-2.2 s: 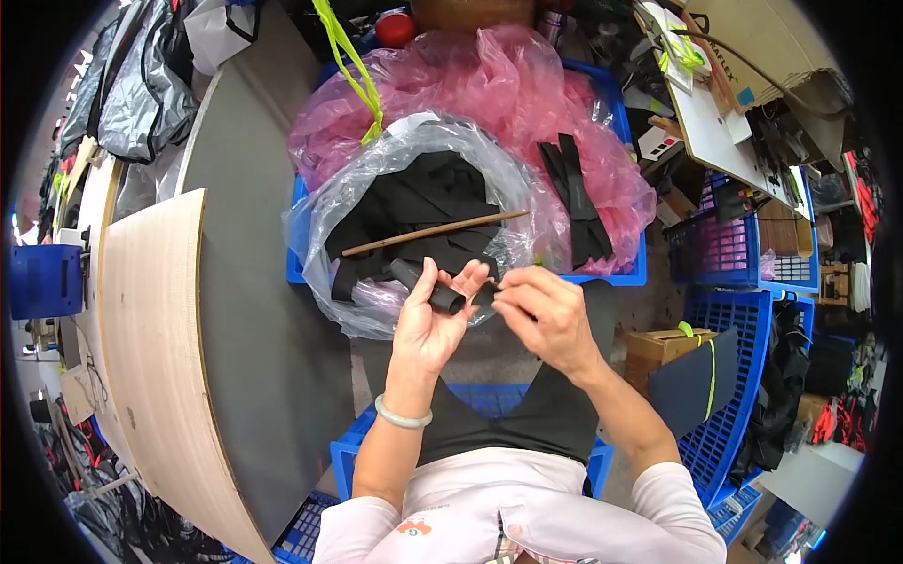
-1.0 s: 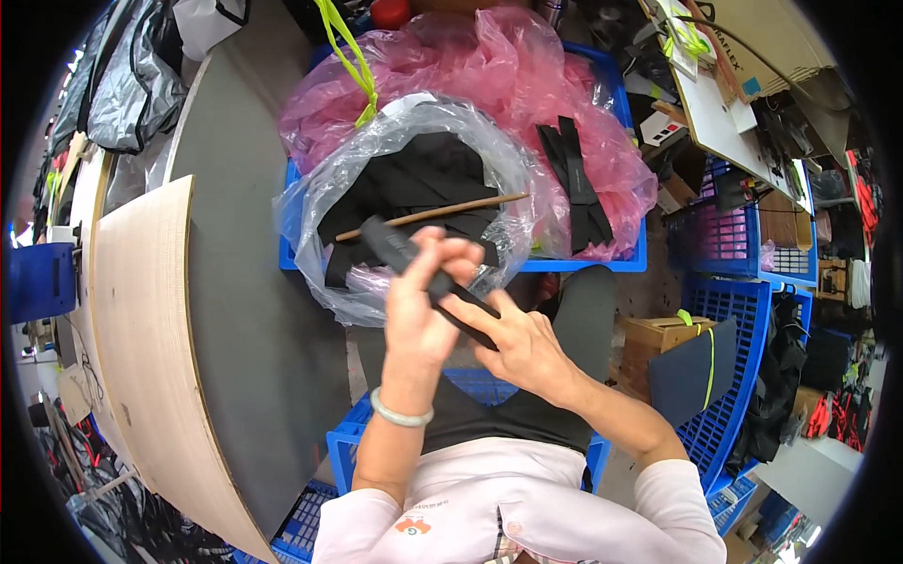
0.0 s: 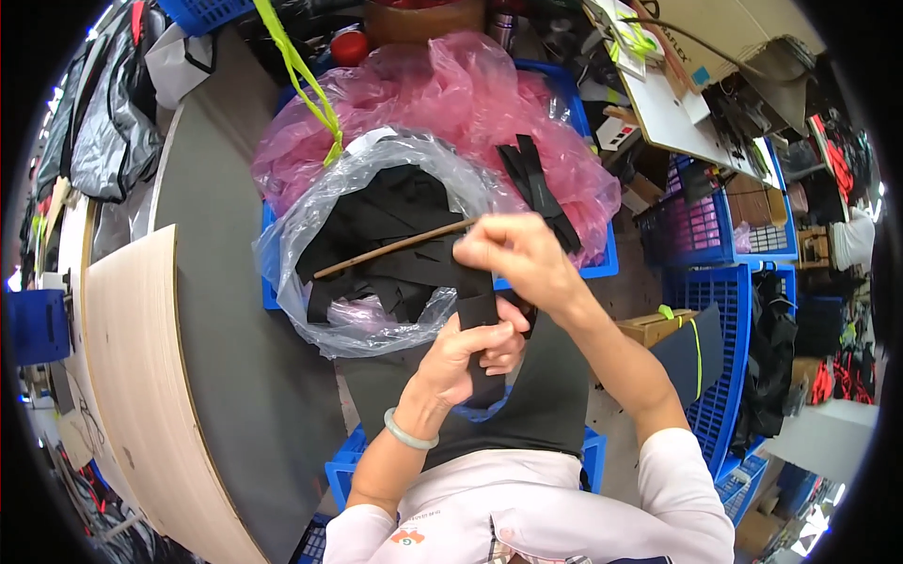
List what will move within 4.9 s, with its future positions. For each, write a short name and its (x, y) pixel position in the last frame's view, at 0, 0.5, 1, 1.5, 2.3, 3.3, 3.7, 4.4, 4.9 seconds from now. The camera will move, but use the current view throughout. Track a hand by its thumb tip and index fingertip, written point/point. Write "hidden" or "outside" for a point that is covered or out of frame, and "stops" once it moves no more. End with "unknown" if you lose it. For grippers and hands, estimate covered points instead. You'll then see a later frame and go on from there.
black tubular handle sleeve: (477, 307) (490, 278) (539, 199) (547, 196) stops
black webbing strap: (478, 317) (498, 285) (540, 202) (547, 197) stops
black tubular handle sleeve: hidden hidden hidden hidden hidden (452, 284) (459, 303) (470, 286) (518, 276)
left hand: (512, 329)/(526, 330) (491, 249)/(511, 242) (392, 249)/(393, 242) (390, 237)/(392, 233) (389, 202)/(372, 179) (428, 289)/(427, 281) (440, 306)/(441, 306) (461, 305)/(456, 306) (502, 313)/(471, 267)
right hand: (468, 251)/(473, 259) (513, 293)/(512, 289) (535, 183)/(535, 177) (414, 186)/(424, 194) (423, 203)/(428, 179) (455, 254)/(456, 237) (501, 329)/(505, 286) (513, 308)/(507, 288) (544, 294)/(538, 280)

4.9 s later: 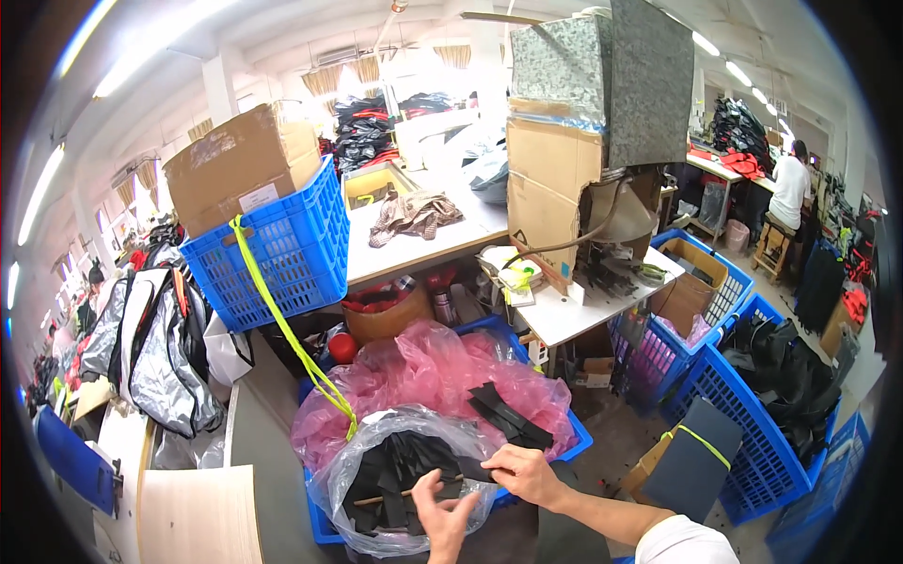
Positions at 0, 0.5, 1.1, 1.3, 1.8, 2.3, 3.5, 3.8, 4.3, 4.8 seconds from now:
black tubular handle sleeve: (476, 470) (479, 482) (473, 479) (476, 472) (477, 473) (467, 485) (465, 497) stops
left hand: (482, 497)/(452, 477) (475, 484)/(477, 483) (481, 482)/(481, 485) (470, 474)/(473, 470) (461, 475)/(472, 472) (454, 477)/(459, 496) (456, 506)/(459, 496) (457, 506)/(462, 497) (463, 508)/(469, 505) (463, 510)/(467, 500)
right hand: (497, 473)/(488, 466) (489, 479)/(490, 473) (480, 476)/(479, 480) (486, 476)/(486, 472) (490, 469)/(490, 459) (473, 481)/(474, 468) (473, 499)/(460, 479) (474, 499)/(464, 476) (475, 506)/(466, 483) (473, 501)/(471, 489)

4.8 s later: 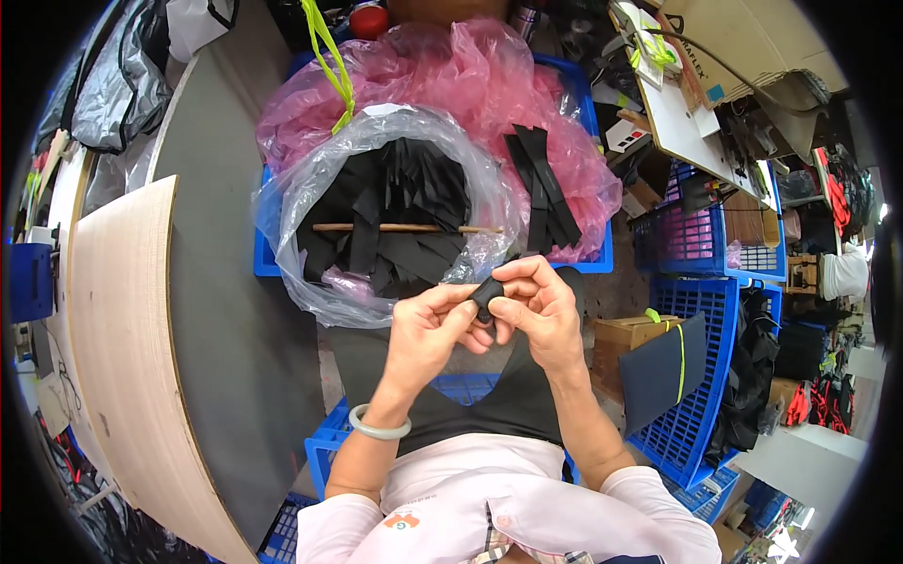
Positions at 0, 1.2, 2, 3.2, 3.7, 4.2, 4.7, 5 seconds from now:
wooden stick: (406, 228) (406, 228) (406, 228) (406, 228) (406, 228) (406, 228) (408, 227) (436, 257)
black tubular handle sleeve: (485, 298) (487, 269) (427, 268) (448, 256) (450, 230) (422, 270) (374, 267) (331, 267)
left hand: (474, 306)/(485, 290) (450, 260)/(467, 244) (417, 221)/(424, 262) (440, 202)/(446, 236) (462, 193)/(449, 227) (422, 230)/(419, 255) (347, 235)/(366, 257) (301, 242)/(325, 258)
right hand: (499, 302)/(502, 279) (496, 282)/(483, 275) (428, 284)/(433, 299) (465, 267)/(460, 259) (441, 258)/(438, 242) (438, 302)/(435, 292) (477, 240)/(477, 232) (542, 279)/(549, 269)

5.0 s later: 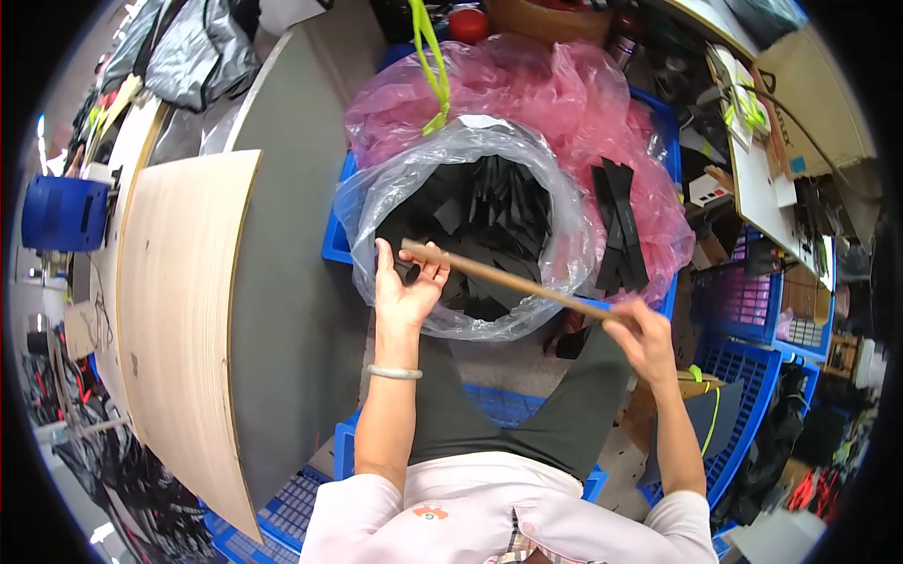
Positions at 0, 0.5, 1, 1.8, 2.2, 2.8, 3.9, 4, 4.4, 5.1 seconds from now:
wooden stick: (511, 281) (483, 274) (468, 277) (482, 283) (607, 260) (557, 245) (514, 257) (492, 244) (477, 243) (495, 250)
black tubular handle sleeve: (406, 269) (474, 269) (419, 249) (457, 246) (613, 200) hidden (421, 72) (416, 74) (421, 65) (391, 387)
left hand: (380, 239)/(403, 260) (506, 265)/(513, 305) (407, 246)/(454, 275) (430, 251)/(468, 259) (409, 251)/(430, 265) (494, 233)/(499, 218) (418, 78)/(418, 71) (415, 81)/(411, 72) (422, 70)/(420, 64) (403, 408)/(405, 389)
right hand: (608, 325)/(617, 317) (559, 356)/(563, 351) (548, 366)/(547, 366) (529, 366)/(516, 384) (593, 336)/(578, 351) (611, 337)/(601, 352) (594, 276)/(603, 277) (567, 266)/(578, 266) (543, 254)/(555, 251) (607, 424)/(615, 410)

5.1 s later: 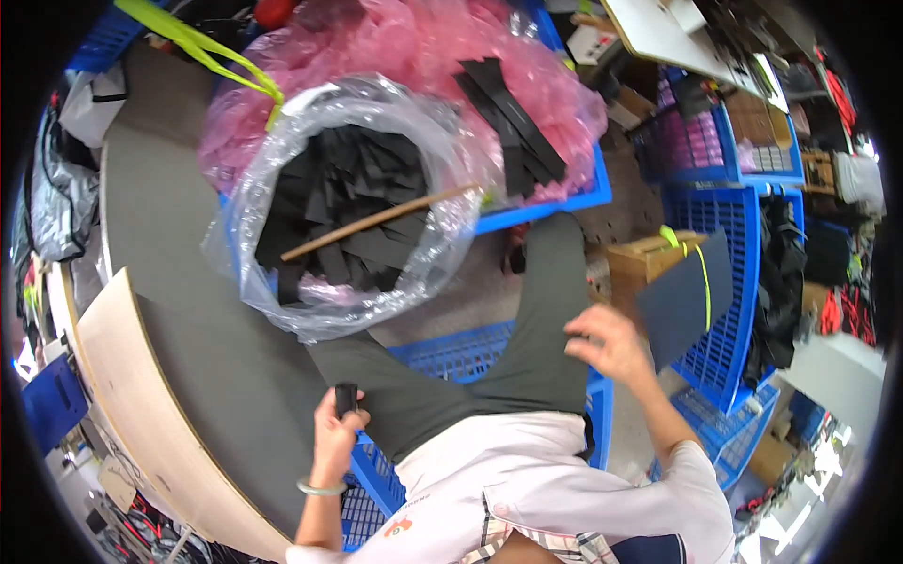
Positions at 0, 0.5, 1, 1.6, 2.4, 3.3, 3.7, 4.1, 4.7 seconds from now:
black tubular handle sleeve: (346, 400) (401, 442) (353, 463) (396, 448) (466, 426) (452, 345) (403, 302) (427, 319) (451, 358)
left hand: (366, 415)/(359, 395) (404, 457)/(410, 439) (370, 472)/(368, 476) (412, 456)/(412, 459) (489, 405)/(489, 400) (452, 360)/(449, 356) (381, 285)/(412, 275) (404, 307)/(421, 284) (448, 330)/(462, 329)
right hand: (570, 350)/(571, 332) (553, 400)/(554, 394) (561, 412)/(566, 415) (562, 391)/(566, 394) (478, 394)/(484, 389) (479, 326)/(490, 324) (451, 339)/(438, 330) (461, 315)/(457, 317) (469, 326)/(468, 318)

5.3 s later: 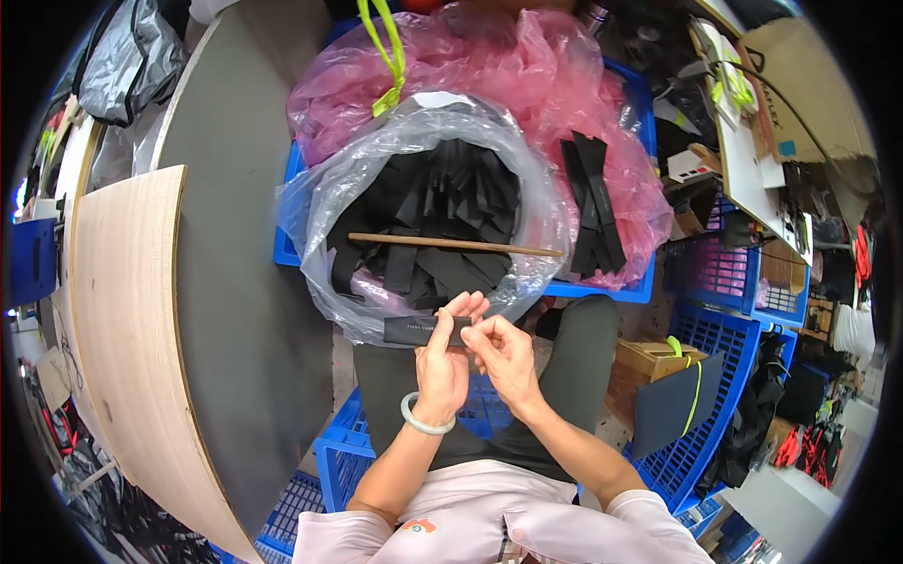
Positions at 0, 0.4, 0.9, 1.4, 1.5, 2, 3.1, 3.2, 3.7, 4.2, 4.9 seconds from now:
black tubular handle sleeve: (426, 331) (401, 325) (417, 296) (447, 314) (458, 332) (470, 344) (478, 331) (479, 331) (474, 322) (468, 320) (442, 290)
black webbing strap: hidden (458, 284) (535, 347) (540, 324) (545, 328) (569, 353) (559, 350) (556, 357) (533, 349) (521, 355) (503, 353)
left hand: (451, 318)/(467, 299) (421, 311)/(440, 301) (439, 285)/(453, 269) (481, 318)/(492, 301) (491, 333)/(504, 313) (498, 339)/(518, 327) (504, 322)/(541, 324) (504, 318)/(537, 316) (491, 302)/(504, 304) (485, 300)/(499, 301) (473, 280)/(482, 270)
right hand: (475, 329)/(476, 337) (467, 279)/(475, 266) (557, 364)/(559, 369) (536, 330)/(542, 316) (524, 326)/(530, 315) (541, 346)/(561, 338) (566, 366)/(575, 359) (562, 374)/(570, 367) (547, 363)/(554, 360) (522, 368)/(531, 360) (498, 381)/(490, 342)

